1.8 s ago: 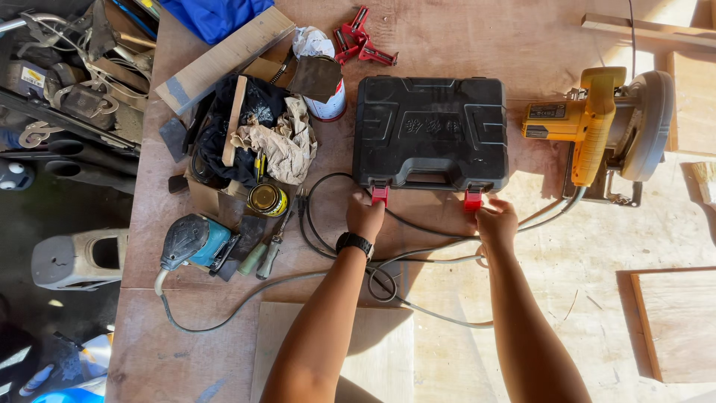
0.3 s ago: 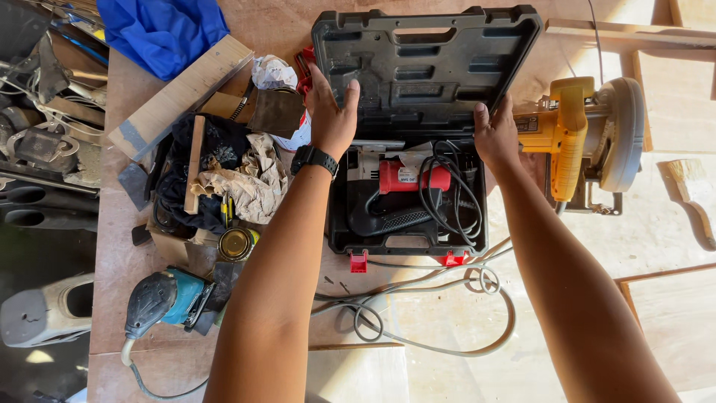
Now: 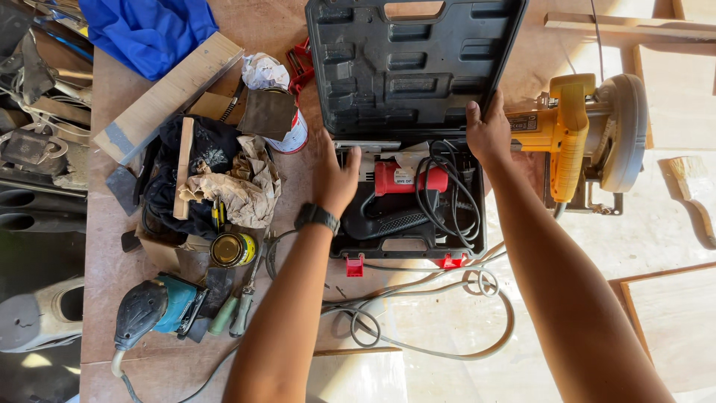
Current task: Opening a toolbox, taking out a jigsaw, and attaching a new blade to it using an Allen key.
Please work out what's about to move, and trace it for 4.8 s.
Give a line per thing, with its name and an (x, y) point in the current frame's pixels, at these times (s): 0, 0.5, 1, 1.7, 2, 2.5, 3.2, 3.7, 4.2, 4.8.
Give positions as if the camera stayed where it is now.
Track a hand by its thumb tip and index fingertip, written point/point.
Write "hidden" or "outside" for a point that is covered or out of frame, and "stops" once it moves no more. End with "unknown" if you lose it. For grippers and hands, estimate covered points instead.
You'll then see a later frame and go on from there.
black plastic tool case: (408, 132) (407, 142) (327, 340) stops
clear plastic bag of blades: (409, 157) (409, 157) (407, 157) (335, 341) (316, 365) (310, 400) (311, 394) (317, 387) (308, 399) (314, 392)
left hand: (357, 148)/(322, 128) (373, 221)/(344, 194) (375, 218)/(347, 190) (288, 314)/(341, 300) (287, 356)/(299, 332) (270, 385)/(291, 370) outside outside outside outside
right hand: (475, 99)/(500, 82) (455, 133)/(458, 107) (426, 141)/(420, 143) (357, 362)/(350, 358) (358, 398)/(367, 367) outside outside outside/(340, 402) outside (344, 397)/(345, 400)

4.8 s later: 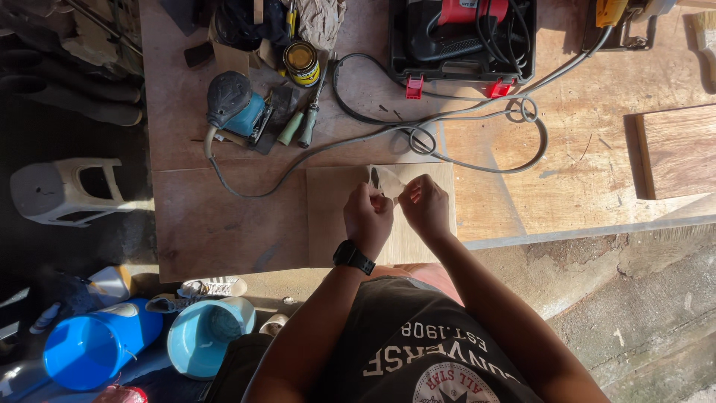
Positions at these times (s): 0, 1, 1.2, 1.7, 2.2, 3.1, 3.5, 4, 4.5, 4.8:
clear plastic bag of blades: (384, 185) (394, 165) (394, 159) (375, 160) (371, 167) (374, 173) (366, 173) (348, 169) (336, 187) (341, 200)
thin dark jigsaw blade: hidden hidden hidden hidden hidden hidden (379, 179) (403, 185) (388, 182) (379, 182)
left hand: (377, 198)/(379, 198) (330, 151)/(377, 125) (357, 146)/(383, 138) (327, 147)/(359, 127) (326, 159)/(359, 140) (334, 162)/(363, 144) (325, 165)/(351, 148) (308, 162)/(333, 146) (335, 179)/(337, 173) (348, 204)/(325, 196)
right hand: (410, 190)/(411, 192) (397, 195)/(401, 174) (403, 182)/(403, 171) (394, 179)/(390, 172) (382, 185)/(385, 180) (389, 184)/(393, 178) (395, 186)/(395, 184) (430, 181)/(427, 183) (418, 176)/(413, 178) (410, 175)/(405, 179)

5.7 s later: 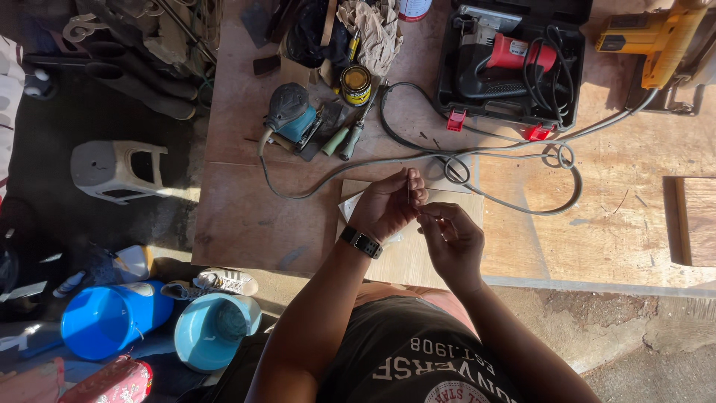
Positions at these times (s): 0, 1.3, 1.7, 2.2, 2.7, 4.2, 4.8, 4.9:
clear plastic bag of blades: (354, 209) (354, 209) (354, 209) (354, 209) (354, 209) (370, 222) (360, 221) (360, 220)
left hand: (409, 170)/(413, 173) (410, 176)/(415, 180) (409, 176)/(415, 182) (407, 171)/(411, 176) (410, 178)/(410, 185) (345, 219)/(338, 220) (372, 226)/(366, 233) (371, 220)/(363, 227)
right hand: (421, 215)/(423, 213) (410, 214)/(418, 204) (408, 214)/(414, 205) (401, 217)/(423, 194) (397, 223)/(417, 206) (427, 211)/(435, 208) (401, 239)/(395, 220) (398, 240)/(391, 219)

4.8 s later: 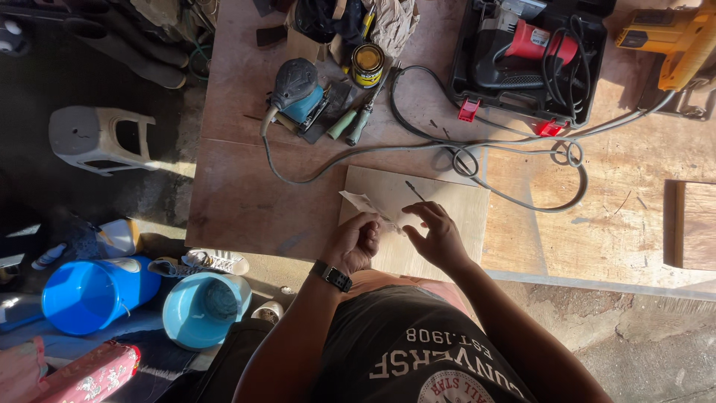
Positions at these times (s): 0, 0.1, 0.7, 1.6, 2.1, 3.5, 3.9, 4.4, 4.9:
clear plastic bag of blades: (369, 210) (369, 210) (394, 215) (425, 213) (452, 208) (622, 105) outside (646, 13) (629, 48)
left hand: (379, 215)/(373, 222) (378, 209)/(370, 216) (359, 200)/(360, 212) (424, 216)/(421, 211) (442, 209)/(438, 213) (529, 164)/(528, 156) (497, 176)/(493, 172) (492, 60)/(470, 45) (495, 58)/(464, 46)
right hand: (408, 230)/(403, 210) (405, 231)/(400, 209) (418, 212)/(415, 213) (431, 212)/(429, 212) (455, 206)/(455, 211) (623, 117)/(609, 117) outside/(668, 26) (633, 47)/(632, 29) (625, 77)/(622, 67)

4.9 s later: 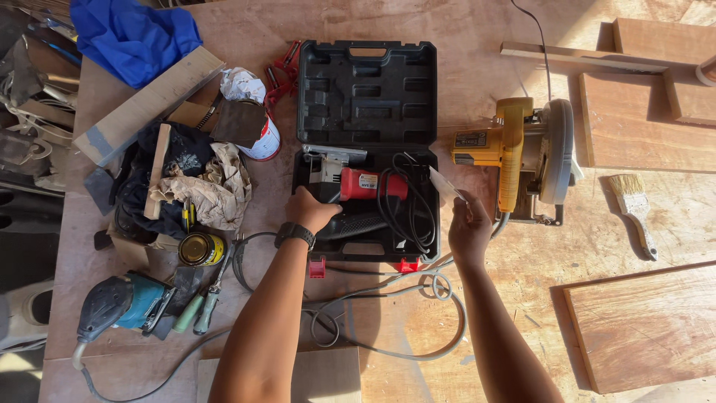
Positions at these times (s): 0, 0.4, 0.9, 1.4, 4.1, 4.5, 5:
clear plastic bag of blades: (445, 185) (448, 187) (412, 180) (317, 280) stops
red and black jigsaw: (356, 190) (346, 211) (290, 351) (267, 395) (263, 350) outside outside
small silver Allen key: hidden hidden hidden hidden (375, 202) (235, 389) outside
left hand: (336, 204)/(308, 195) (329, 235)/(307, 222) (271, 380)/(252, 363) outside/(225, 402) (301, 367)/(289, 344) outside/(237, 402) outside
right hand: (462, 202)/(457, 193) (465, 194)/(459, 188) (438, 161)/(440, 174) (392, 242)/(384, 233) (390, 203)/(396, 196) (338, 316)/(333, 314) (288, 392)/(289, 388)

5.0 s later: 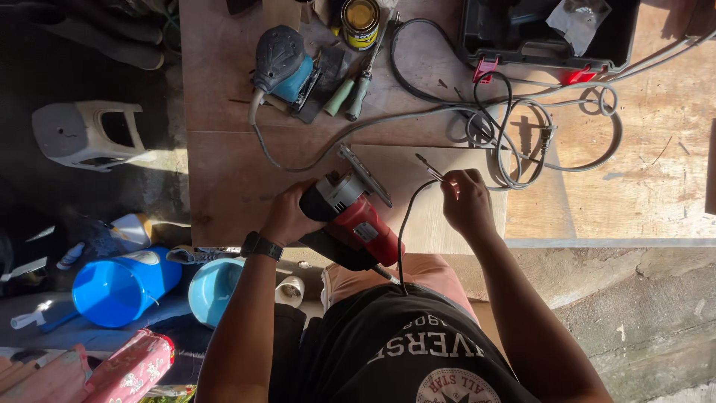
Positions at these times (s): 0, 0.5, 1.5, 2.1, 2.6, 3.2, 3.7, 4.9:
red and black jigsaw: (352, 218) (359, 222) (372, 215) (371, 217) (370, 218) (370, 221) (395, 211) (399, 222)
thin dark jigsaw blade: (426, 163) (426, 163) (419, 167) (354, 163) (348, 162) (365, 165) (378, 152) (364, 159)
small silver Allen key: (436, 176) (402, 172) (388, 158) stops
left hand: (332, 214)/(321, 173) (339, 221)/(338, 176) (341, 210)/(358, 168) (336, 217)/(356, 174) (338, 222)/(354, 177) (334, 222)/(351, 181) (365, 218)/(361, 172) (390, 228)/(387, 186)
right hand: (444, 185)/(444, 182) (423, 171)/(422, 162) (442, 180)/(443, 167) (419, 176)/(409, 173) (410, 176)/(404, 175) (404, 177)/(409, 170) (417, 149)/(422, 146) (402, 168)/(402, 167)

